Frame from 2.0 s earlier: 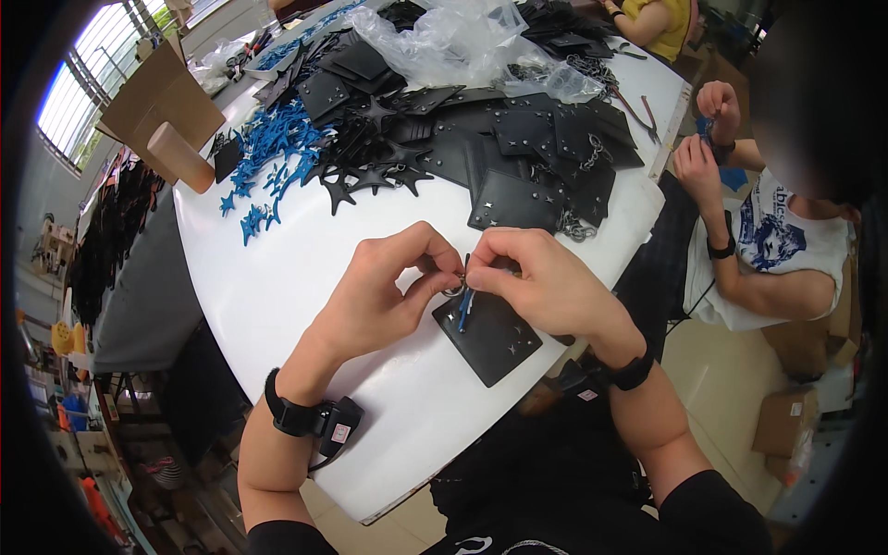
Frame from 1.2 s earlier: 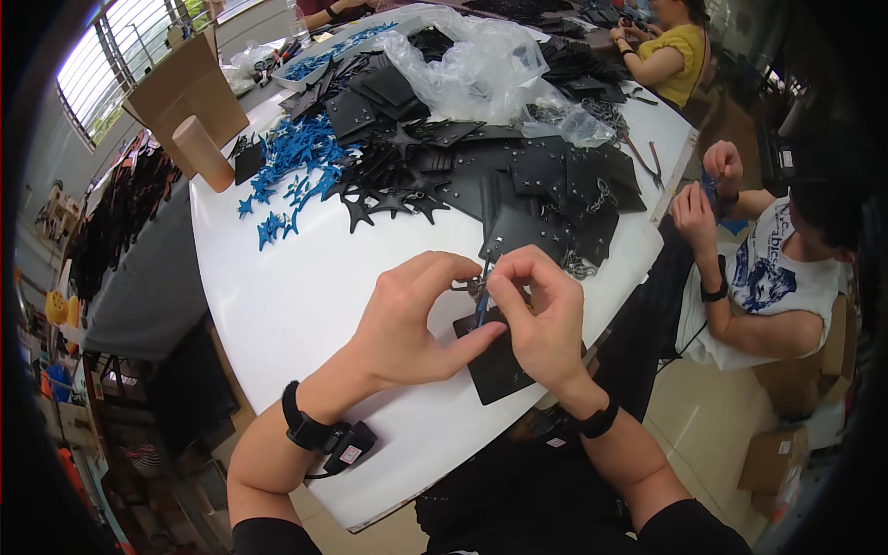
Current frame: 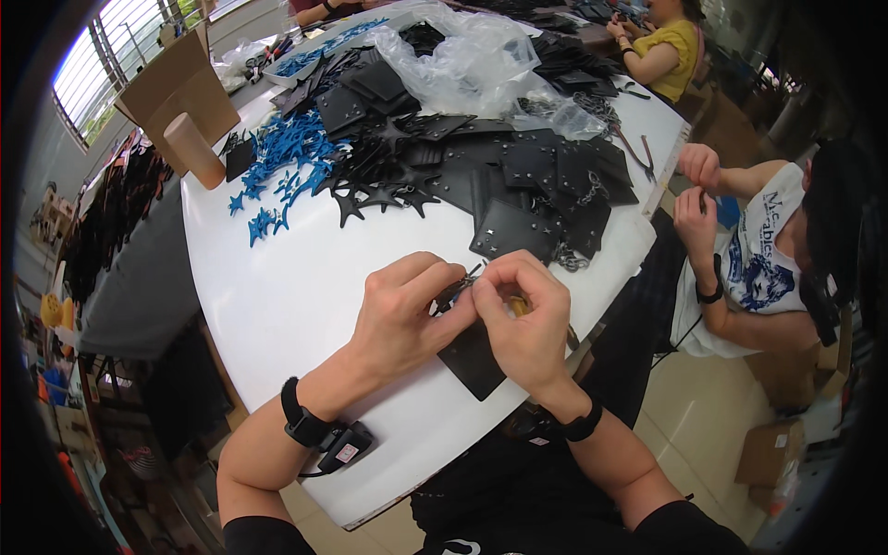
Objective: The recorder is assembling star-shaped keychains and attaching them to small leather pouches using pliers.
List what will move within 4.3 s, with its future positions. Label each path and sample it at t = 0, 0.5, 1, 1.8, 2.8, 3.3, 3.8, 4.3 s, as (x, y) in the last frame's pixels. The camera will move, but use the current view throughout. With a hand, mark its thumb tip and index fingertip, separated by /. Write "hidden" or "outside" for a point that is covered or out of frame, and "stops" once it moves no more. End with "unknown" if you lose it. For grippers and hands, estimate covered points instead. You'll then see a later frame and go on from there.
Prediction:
yellow-handled pliers: (518, 302) (535, 302) (559, 291) (585, 303) (531, 309) (526, 314) (526, 319) (537, 321)
left hand: (468, 296)/(462, 279) (463, 295)/(458, 281) (459, 293)/(453, 284) (463, 308)/(458, 295) (467, 315)/(461, 302) (469, 317)/(461, 302) (469, 320)/(463, 306) (471, 325)/(466, 307)
right hand: (480, 284)/(485, 287) (499, 303)/(516, 292) (559, 324)/(578, 328) (598, 330)/(564, 351) (522, 337)/(542, 314) (516, 338)/(540, 318) (509, 344)/(539, 327) (522, 351)/(548, 328)

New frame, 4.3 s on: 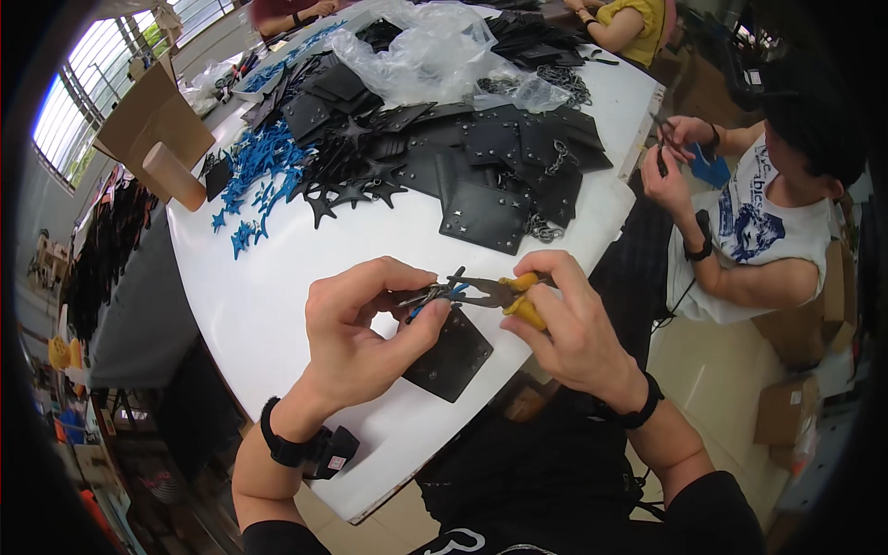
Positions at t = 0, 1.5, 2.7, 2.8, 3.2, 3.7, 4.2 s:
yellow-handled pliers: (513, 296) (517, 305) (512, 298) (511, 298) (511, 296) (516, 305) (540, 331)
right hand: (502, 327)/(525, 301) (506, 323)/(541, 296) (537, 291)/(535, 278) (538, 290)/(534, 278) (532, 292)/(530, 277) (540, 310)/(531, 278) (499, 359)/(508, 345)

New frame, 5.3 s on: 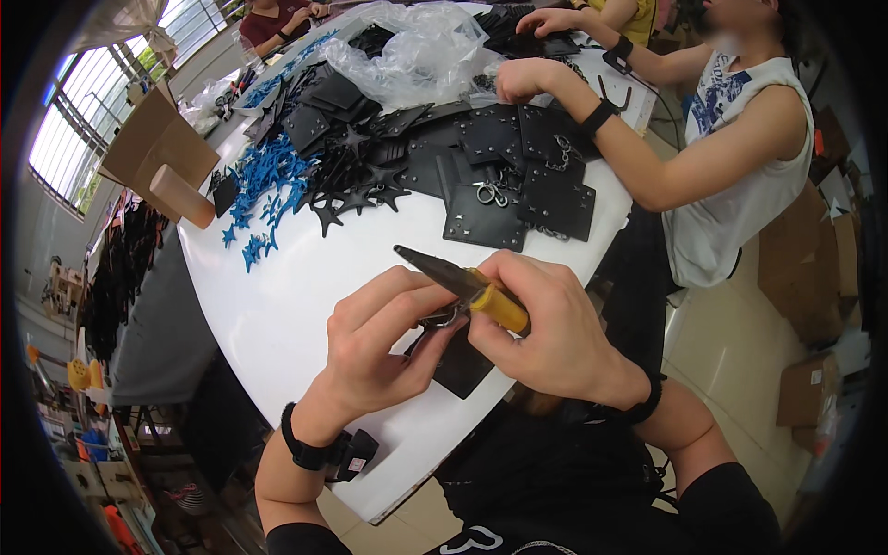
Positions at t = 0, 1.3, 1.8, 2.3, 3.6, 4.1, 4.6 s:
black studded leather pouch with star keychain: (461, 359) (471, 353) (474, 363) (450, 366) (472, 336) (460, 324) (455, 324)
yellow-handled pliers: (486, 296) (493, 292) (515, 309) (492, 377) (565, 262) (551, 314) (535, 286)
left hand: (443, 319)/(459, 296) (456, 327)/(468, 305) (466, 329)/(472, 307) (470, 330)/(475, 319) (443, 307)/(454, 285) (429, 307)/(443, 283) (428, 298)/(434, 276)
right hand: (471, 315)/(485, 294) (488, 319)/(496, 299) (494, 319)/(494, 304) (510, 335)/(487, 311) (523, 283)/(508, 280) (527, 341)/(551, 338) (514, 312)/(525, 294)

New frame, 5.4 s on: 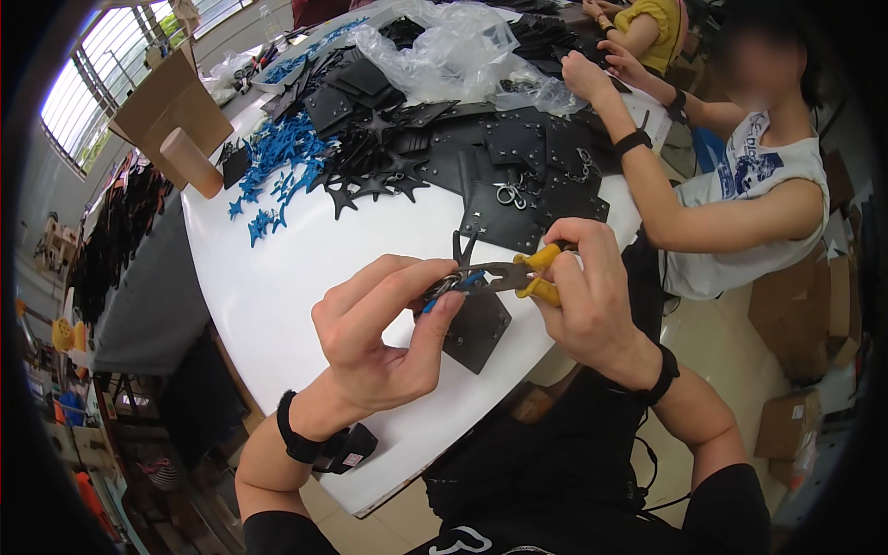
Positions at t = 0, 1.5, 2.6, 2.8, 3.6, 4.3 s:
black studded leather pouch with star keychain: (475, 322) (464, 321) (385, 219) (334, 45) hidden hidden
yellow-handled pliers: (529, 276) (516, 276) (504, 287) (510, 286) (505, 285) (442, 326)
left hand: (445, 290)/(451, 268) (440, 298)/(443, 270) (340, 122)/(351, 109) outside (353, 99)/(346, 88) (294, 241)/(276, 228)
right hand: (530, 279)/(556, 275) (528, 272)/(528, 252) (501, 317)/(510, 262) (499, 313)/(511, 261) (500, 307)/(508, 268) (520, 287)/(516, 255)

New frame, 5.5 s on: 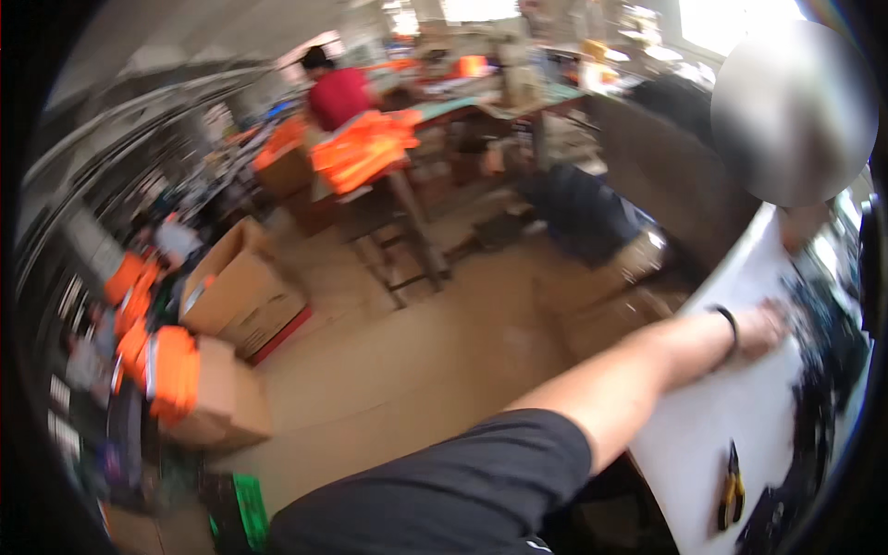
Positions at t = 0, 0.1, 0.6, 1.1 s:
blue star charm: hidden hidden (782, 334) (783, 368)
left hand: (778, 376)/(792, 366) (772, 368)/(787, 363) (769, 344)/(785, 335) (775, 362)/(789, 362)

